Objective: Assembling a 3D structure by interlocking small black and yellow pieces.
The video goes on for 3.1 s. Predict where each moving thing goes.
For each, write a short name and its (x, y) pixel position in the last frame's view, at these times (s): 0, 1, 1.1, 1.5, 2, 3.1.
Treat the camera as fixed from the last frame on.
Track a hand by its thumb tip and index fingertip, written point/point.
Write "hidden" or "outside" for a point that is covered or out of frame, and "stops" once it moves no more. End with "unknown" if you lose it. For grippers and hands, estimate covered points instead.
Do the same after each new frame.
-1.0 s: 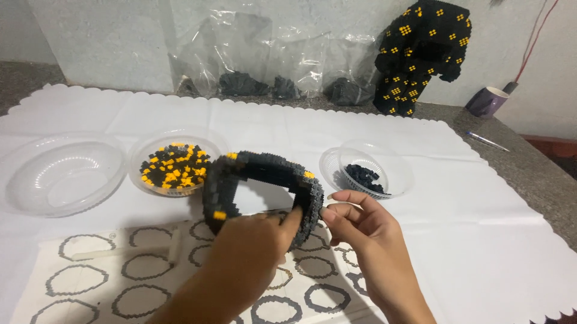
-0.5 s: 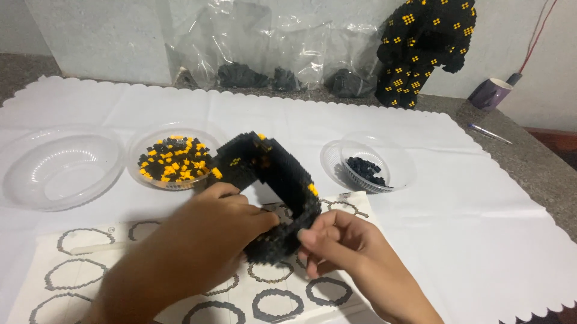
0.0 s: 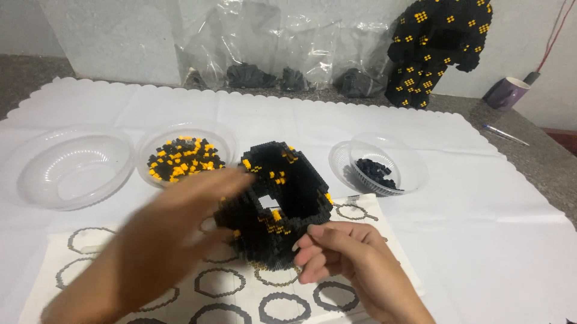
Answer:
small white plastic hammer: (176, 235) (277, 210) (285, 206) (305, 229) (298, 220) (217, 202)
left hand: (225, 232)/(245, 181) (234, 238)/(284, 193) (247, 227)/(289, 195) (275, 242)/(307, 224) (268, 227)/(306, 209) (176, 225)/(219, 186)
right hand: (312, 230)/(298, 249) (316, 235)/(305, 248) (312, 243)/(299, 242) (307, 254)/(304, 251) (306, 259)/(300, 246) (314, 264)/(314, 245)

